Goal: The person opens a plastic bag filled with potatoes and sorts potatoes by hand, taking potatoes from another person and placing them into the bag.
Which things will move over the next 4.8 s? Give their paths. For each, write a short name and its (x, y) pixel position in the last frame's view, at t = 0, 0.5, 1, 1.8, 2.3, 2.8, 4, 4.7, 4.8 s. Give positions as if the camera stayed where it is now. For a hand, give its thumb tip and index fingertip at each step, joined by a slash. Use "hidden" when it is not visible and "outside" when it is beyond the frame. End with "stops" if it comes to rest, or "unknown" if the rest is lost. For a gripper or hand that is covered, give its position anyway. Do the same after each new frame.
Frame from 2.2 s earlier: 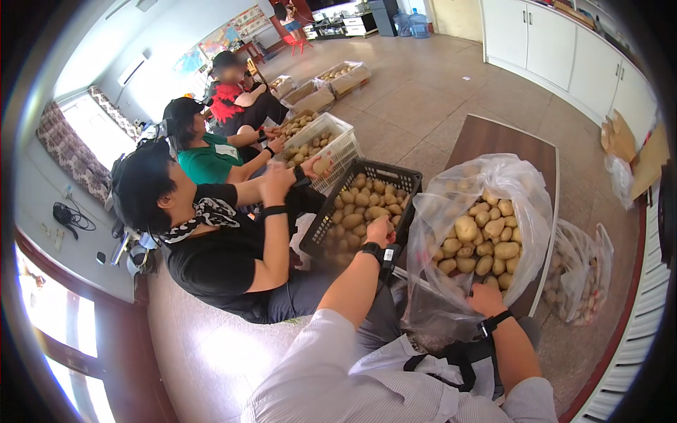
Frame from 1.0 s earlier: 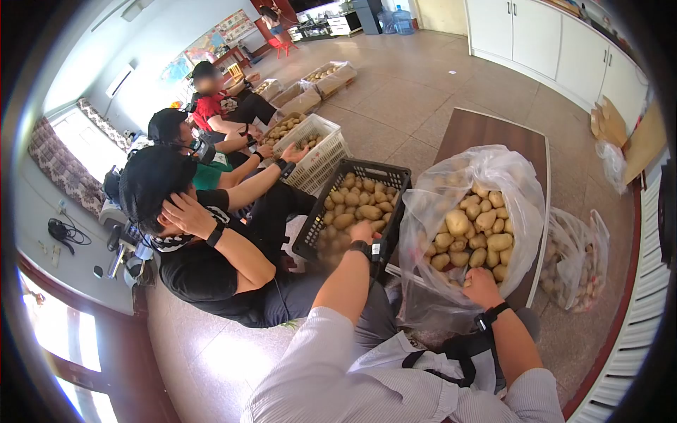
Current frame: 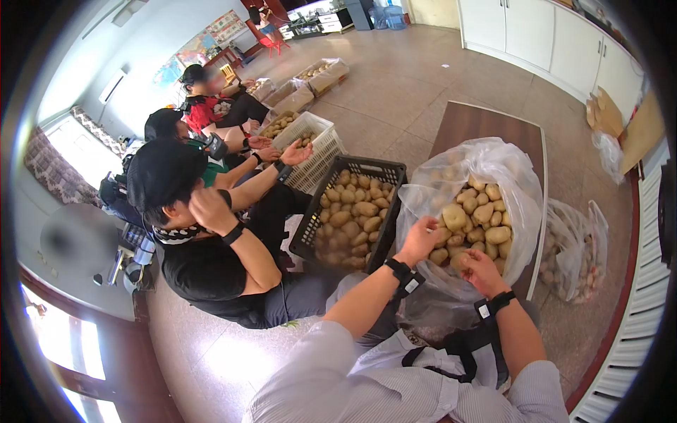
small tan potato: (461, 261) (456, 257) (442, 235) (399, 215) (375, 221) hidden hidden hidden hidden
oval tan potato: hidden hidden (478, 254) (478, 254) (475, 262) (472, 269) (468, 260) (456, 260) (456, 260)
left hand: (441, 228)/(436, 219) (461, 268)/(463, 246) (452, 236)/(450, 230) (400, 202)/(403, 203) (379, 225)/(374, 225) (373, 228)/(366, 227) (452, 241)/(448, 240) (461, 253)/(458, 252) (460, 252)/(458, 250)
right hand: (465, 256)/(464, 249) (463, 258)/(458, 265) (481, 251)/(483, 246) (469, 266)/(474, 252) (468, 270)/(473, 258) (467, 277)/(472, 260) (472, 255)/(465, 253) (466, 257)/(459, 252) (467, 257)/(459, 251)

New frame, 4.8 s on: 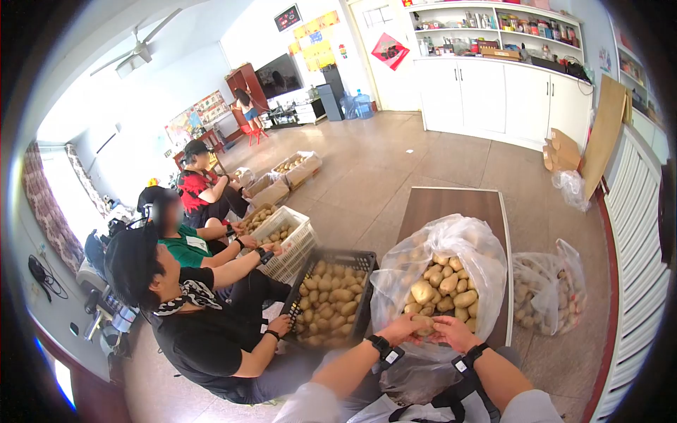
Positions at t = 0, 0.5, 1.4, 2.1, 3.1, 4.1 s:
oval tan potato: (424, 326) (393, 303) (347, 304) hidden hidden hidden
pale yellow potato: hidden hidden hidden hidden (441, 324) (422, 326)
left hand: (429, 319)/(428, 319) (393, 292)/(396, 294) (348, 294)/(350, 296) (355, 301)/(354, 304) (381, 294)/(380, 294) (425, 316)/(425, 317)
right hand: (436, 322)/(429, 320) (448, 329)/(450, 324) (455, 334)/(456, 328) (453, 336)/(455, 331) (437, 323)/(446, 323) (452, 335)/(451, 333)

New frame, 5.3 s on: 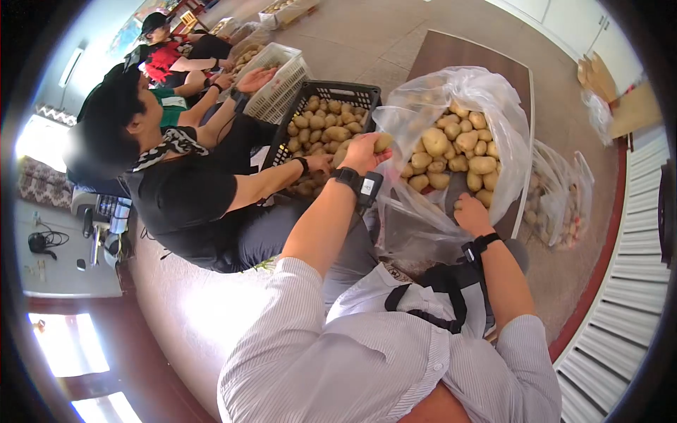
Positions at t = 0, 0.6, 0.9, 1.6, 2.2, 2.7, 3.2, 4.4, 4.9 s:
pale yellow potato: (382, 142) (330, 146) hidden hidden hidden hidden hidden hidden hidden
small tan potato: hidden hidden (457, 185) (441, 185) (427, 166) (366, 137) (352, 145) hidden hidden
large yellow potato: (482, 165) (482, 165) (482, 165) (482, 165) (482, 165) (479, 164) (461, 178) (453, 190) (442, 184)
left hand: (377, 129)/(380, 130) (337, 149)/(330, 152) (343, 131)/(346, 135) (446, 173)/(445, 175) (432, 156)/(433, 158) (368, 129)/(366, 125) (349, 135)/(351, 135) (362, 133)/(362, 135) (425, 155)/(424, 158)
right hand: (459, 207)/(461, 198) (454, 187)/(460, 183) (455, 183)/(456, 180) (446, 184)/(442, 187) (464, 175)/(473, 167) (478, 172)/(488, 154) (464, 188)/(470, 171) (450, 194)/(460, 180) (449, 181)/(444, 185)

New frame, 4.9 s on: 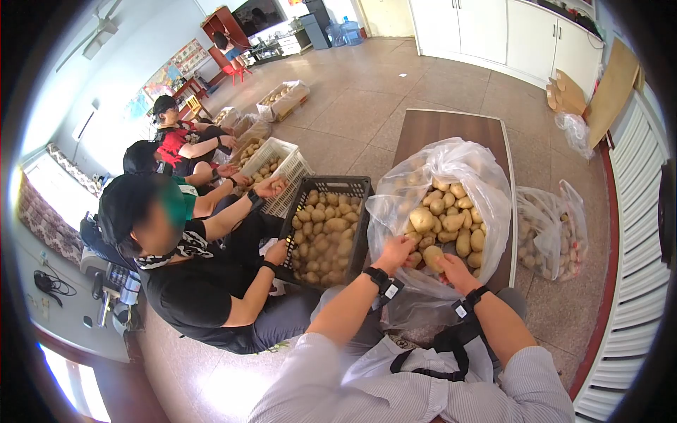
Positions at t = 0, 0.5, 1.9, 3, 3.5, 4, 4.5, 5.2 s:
large yellow potato: (434, 258) (425, 263) (347, 233) hidden hidden hidden hidden hidden
small brownish potato: hidden hidden hidden (458, 250) (463, 256) (459, 257) (428, 269) (396, 271)
left hand: (412, 237)/(412, 239) (427, 249)/(426, 253) (351, 230)/(352, 231) (337, 226)/(340, 225) (379, 253)/(387, 254) (400, 265)/(405, 269) (414, 267)/(424, 271) (385, 257)/(397, 258)
right hand: (437, 255)/(434, 259) (435, 256)/(428, 258) (469, 249)/(476, 233) (455, 250)/(459, 241) (466, 242)/(462, 243) (460, 245)/(459, 247) (425, 274)/(426, 256) (429, 262)/(433, 252)

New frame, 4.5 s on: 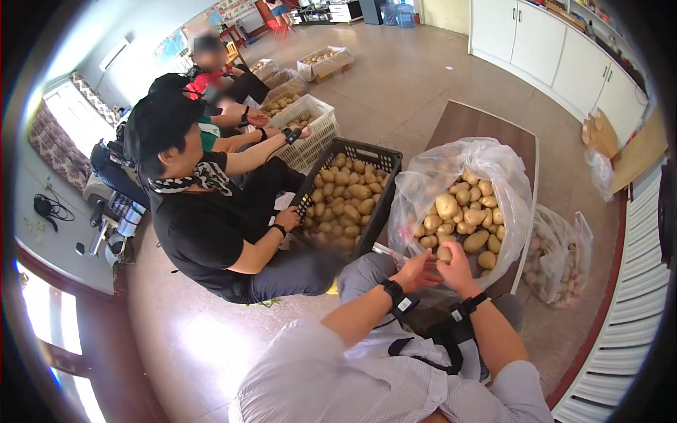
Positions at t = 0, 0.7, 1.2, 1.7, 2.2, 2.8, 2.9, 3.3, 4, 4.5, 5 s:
small brownish potato: (444, 254) (412, 248) (366, 219) hidden hidden hidden hidden hidden hidden hidden hidden
oval yellow potato: hidden hidden hidden hidden (471, 243) (471, 269) stops
left hand: (431, 249)/(439, 256) (406, 232)/(417, 236) (361, 209)/(367, 210) (362, 210)/(367, 211) (451, 268)/(451, 267) (500, 315)/(501, 288) (499, 308)/(502, 286) (495, 297)/(494, 289) (493, 300)/(491, 279) (493, 301)/(491, 284) (491, 303)/(492, 287)
right hand: (440, 258)/(445, 241) (446, 248)/(452, 239) (471, 252)/(483, 241) (468, 258)/(480, 247) (470, 238)/(480, 231) (542, 187)/(522, 179) (543, 184)/(524, 177) (517, 194)/(515, 188) (512, 214)/(506, 214) (514, 218)/(509, 218) (513, 219)/(509, 219)

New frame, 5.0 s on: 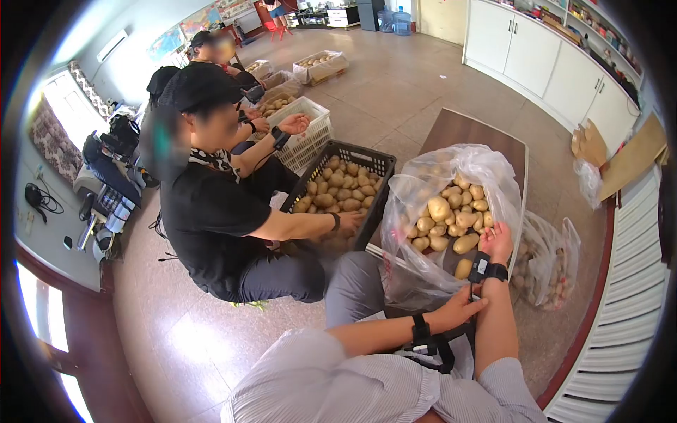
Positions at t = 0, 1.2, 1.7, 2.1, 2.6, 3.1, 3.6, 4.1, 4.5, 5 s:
oval yellow potato: (463, 269) (463, 269) (463, 269) (462, 267) (459, 265) (457, 263) (447, 260) (446, 258) (444, 260) (441, 254)
left hand: (486, 298)/(485, 283) (464, 273)/(466, 286) (465, 280)/(466, 293) (463, 285)/(461, 298) (426, 258)/(430, 261) (417, 260)/(422, 260) (420, 261)/(424, 262) stops
right hand: (503, 221)/(499, 221) (470, 226)/(472, 225) (482, 228)/(478, 230) (472, 238)/(471, 234) (470, 257)/(483, 251) (453, 272)/(470, 260) (445, 269)/(457, 253) (448, 264)/(457, 251) (443, 267)/(451, 250) (437, 261)/(449, 243)

